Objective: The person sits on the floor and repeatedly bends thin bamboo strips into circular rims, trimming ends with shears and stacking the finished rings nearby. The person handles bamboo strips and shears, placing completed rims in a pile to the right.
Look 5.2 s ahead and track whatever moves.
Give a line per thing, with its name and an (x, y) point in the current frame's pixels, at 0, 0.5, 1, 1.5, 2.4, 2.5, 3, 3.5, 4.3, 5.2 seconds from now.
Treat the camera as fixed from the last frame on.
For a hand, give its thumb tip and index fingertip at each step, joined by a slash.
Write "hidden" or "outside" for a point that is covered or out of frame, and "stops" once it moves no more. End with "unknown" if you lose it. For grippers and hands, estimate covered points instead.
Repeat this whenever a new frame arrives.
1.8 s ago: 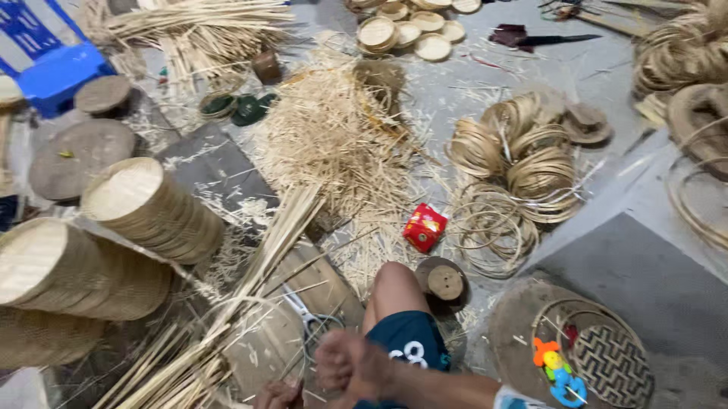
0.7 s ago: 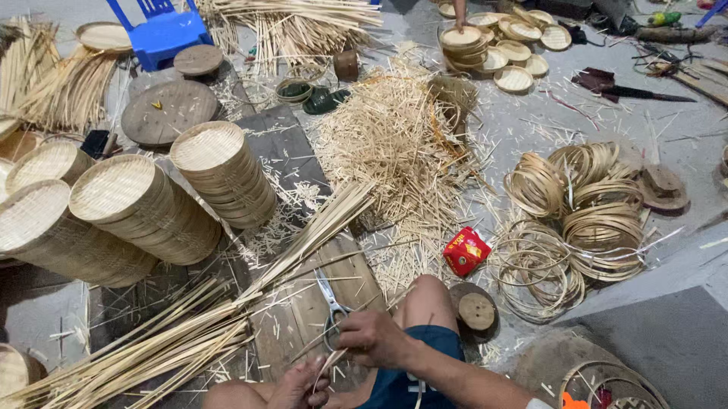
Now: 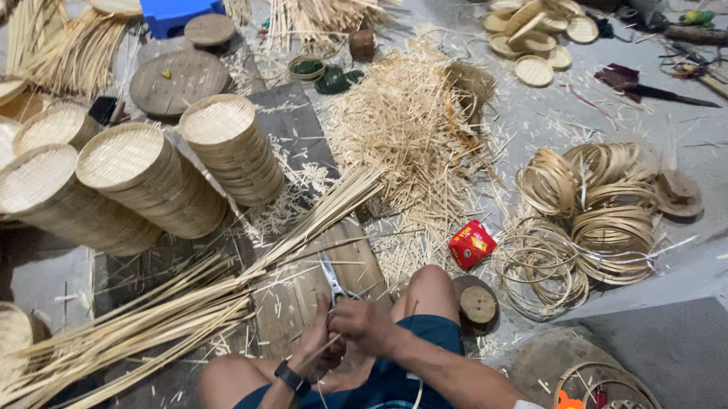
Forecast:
thin bamboo strip rim: (366, 375) (347, 326) (319, 284) (314, 289) hidden hidden hidden hidden hidden hidden
thin bamboo strip rim: hidden hidden hidden hidden (141, 380) (140, 379) (134, 369) (286, 356) (340, 375) (356, 379)
left hand: (319, 297)/(342, 325) (298, 290)/(296, 310) (259, 273)/(269, 292) (252, 284)/(265, 298) (251, 321)/(249, 314) (251, 323)/(249, 322) (262, 302)/(262, 299) (331, 331)/(331, 323) (224, 350)/(243, 347) (310, 339)/(313, 348)
right hand: (337, 335)/(339, 326) (366, 274)/(358, 294) (372, 248)/(370, 271) (361, 251)/(353, 268) (378, 308)/(377, 312) (380, 313)/(379, 317) (359, 324)/(357, 327) (381, 293)/(378, 291) (429, 279)/(424, 296) (365, 344)/(352, 333)

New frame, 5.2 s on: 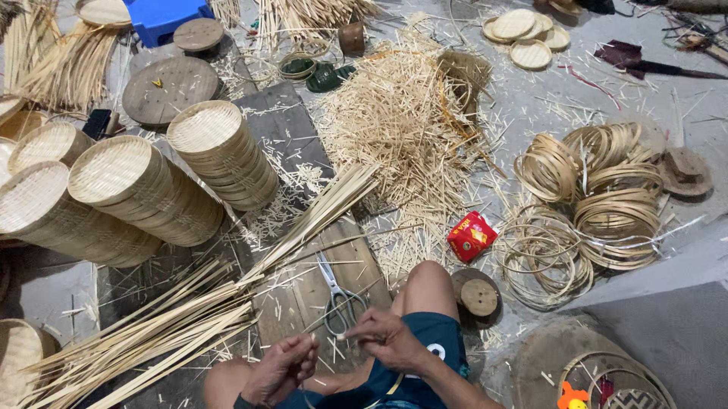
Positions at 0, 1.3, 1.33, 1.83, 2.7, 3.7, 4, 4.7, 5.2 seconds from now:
thin bamboo strip rim: (353, 381) (333, 307) (327, 302) (294, 309) (304, 248) (357, 282) (321, 280) (360, 313) (321, 284)
left hand: (306, 341)/(310, 351) (272, 297)/(279, 305) (266, 292)/(276, 296) (254, 271)/(263, 273) (289, 282)/(300, 274) (333, 301)/(339, 299) (334, 311)/(335, 309) (332, 341)/(338, 338) (306, 317)/(315, 319)
right hand: (361, 345)/(346, 335) (377, 300)/(373, 294) (377, 296)/(374, 293) (353, 301)/(349, 297) (339, 281)/(342, 280) (335, 275)/(339, 271) (328, 295)/(329, 284) (314, 303)/(312, 313) (332, 331)/(329, 329)

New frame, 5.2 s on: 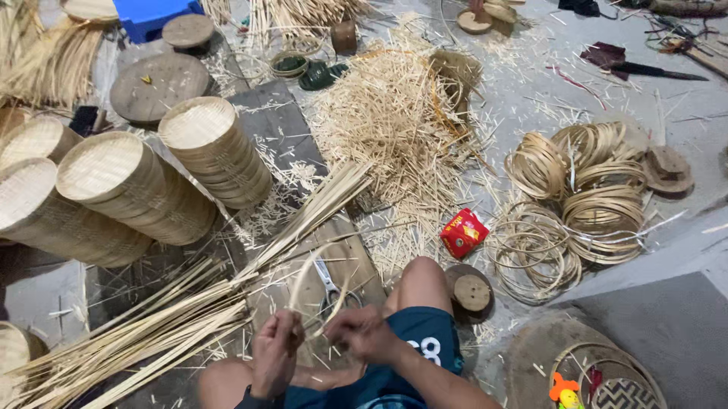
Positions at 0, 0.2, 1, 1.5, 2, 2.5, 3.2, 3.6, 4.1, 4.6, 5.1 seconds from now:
thin bamboo strip rim: (316, 284) (393, 328) (388, 320) (309, 281) (337, 284) (268, 357) (275, 354) (330, 358) (341, 361) (224, 342) (354, 399)
left hand: (301, 317)/(310, 319) (359, 357)/(364, 361) (347, 346)/(352, 337) (307, 317)/(307, 305) (311, 318)/(306, 311) (286, 324)/(289, 317) (281, 326)/(291, 333) (292, 348)/(292, 345) (298, 367)/(297, 357) (265, 364)/(259, 359) (302, 354)/(315, 357)
right hand: (328, 331)/(325, 329) (327, 313)/(325, 316) (330, 305)/(326, 309) (317, 323)/(317, 319) (306, 309)/(304, 310) (301, 324)/(301, 318) (313, 336)/(309, 330) (317, 345)/(318, 351) (311, 408)/outside (368, 321)/(363, 314) (318, 362)/(315, 348)

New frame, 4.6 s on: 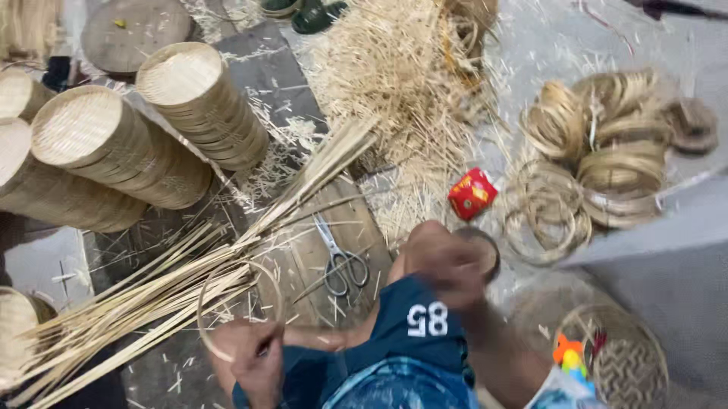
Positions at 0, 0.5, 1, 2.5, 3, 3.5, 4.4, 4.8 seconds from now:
thin bamboo strip rim: (240, 309) (367, 365) (366, 365) hidden hidden hidden hidden hidden
thin bamboo strip rim: hidden hidden hidden (146, 359) (282, 306) (309, 298) (364, 349) (361, 348)
short thin bamboo stick: hidden hidden hidden (371, 306) hidden hidden (351, 343) (358, 344)
left hand: (280, 330)/(274, 325) (317, 320)/(329, 323) (304, 296)/(327, 329) (254, 290)/(253, 284) (335, 278)/(336, 269) (257, 324)/(255, 324) (346, 315)/(351, 327) (358, 317)/(360, 329)
right hand: (381, 293)/(376, 285) (332, 330)/(329, 317) (319, 341)/(323, 328) (357, 311)/(361, 314) (364, 271)/(362, 266) (542, 203)/(547, 195) (381, 321)/(352, 319) (381, 322)/(357, 318)

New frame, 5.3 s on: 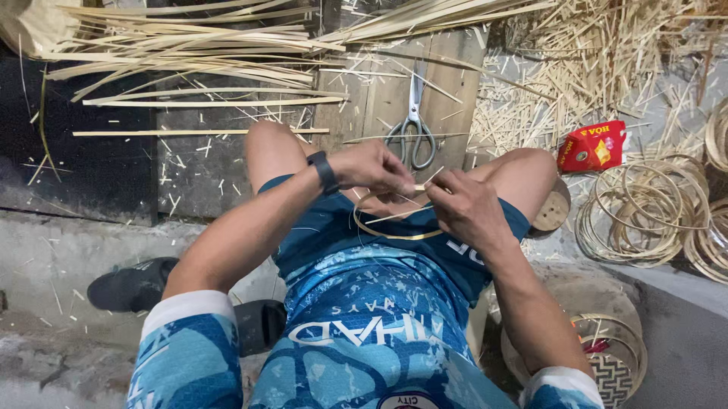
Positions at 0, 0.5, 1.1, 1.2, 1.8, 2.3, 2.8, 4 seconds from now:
thin bamboo strip rim: (402, 214) (401, 211) (403, 209) (403, 215) (439, 136) (425, 113) (429, 122) (385, 133)
short thin bamboo stick: (398, 216) (393, 206) (399, 211) (402, 224) (412, 208) (420, 194) (420, 193) hidden
left hand: (406, 188)/(407, 188) (376, 167)/(374, 164) (397, 165)/(402, 169) (418, 173)/(417, 189) (399, 150)/(406, 157) (389, 145)/(400, 139) (393, 147)/(403, 153) (382, 164)/(384, 160)
right hand: (438, 208)/(428, 190) (432, 202)/(431, 194) (445, 193)/(439, 184) (444, 195)/(437, 188) (475, 167)/(469, 170) (450, 180)/(451, 182) (445, 182)/(446, 183) (400, 160)/(407, 149)

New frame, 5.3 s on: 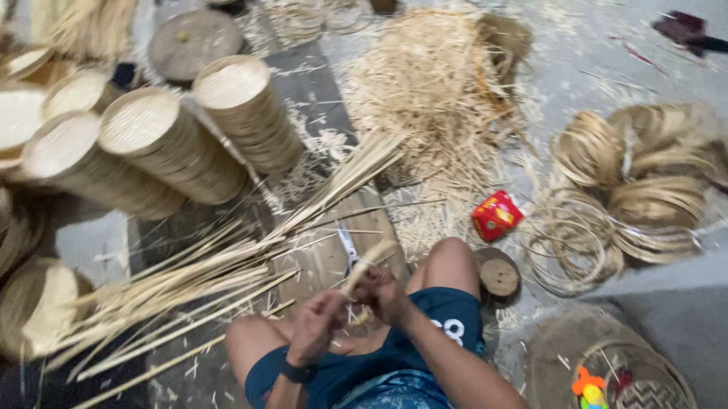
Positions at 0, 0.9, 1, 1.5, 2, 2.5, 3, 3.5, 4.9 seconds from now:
thin bamboo strip rim: (366, 267) (358, 279) (338, 244) (361, 241) (363, 244) (365, 247) (380, 277) (362, 323) (387, 313)
left hand: (335, 301)/(343, 299) (350, 290)/(348, 270) (343, 275)/(337, 258) (349, 278)/(341, 274) (362, 276)/(358, 270) (343, 260)/(346, 261) (354, 265)/(358, 262) (355, 289)/(356, 290) (349, 324)/(346, 325)
right hand: (353, 284)/(349, 288) (354, 289)/(350, 280) (357, 281)/(355, 280) (344, 252)/(344, 251) (353, 247)/(349, 239) (353, 230)/(354, 222) (368, 264)/(365, 264) (359, 288)/(360, 282) (356, 328)/(359, 341)

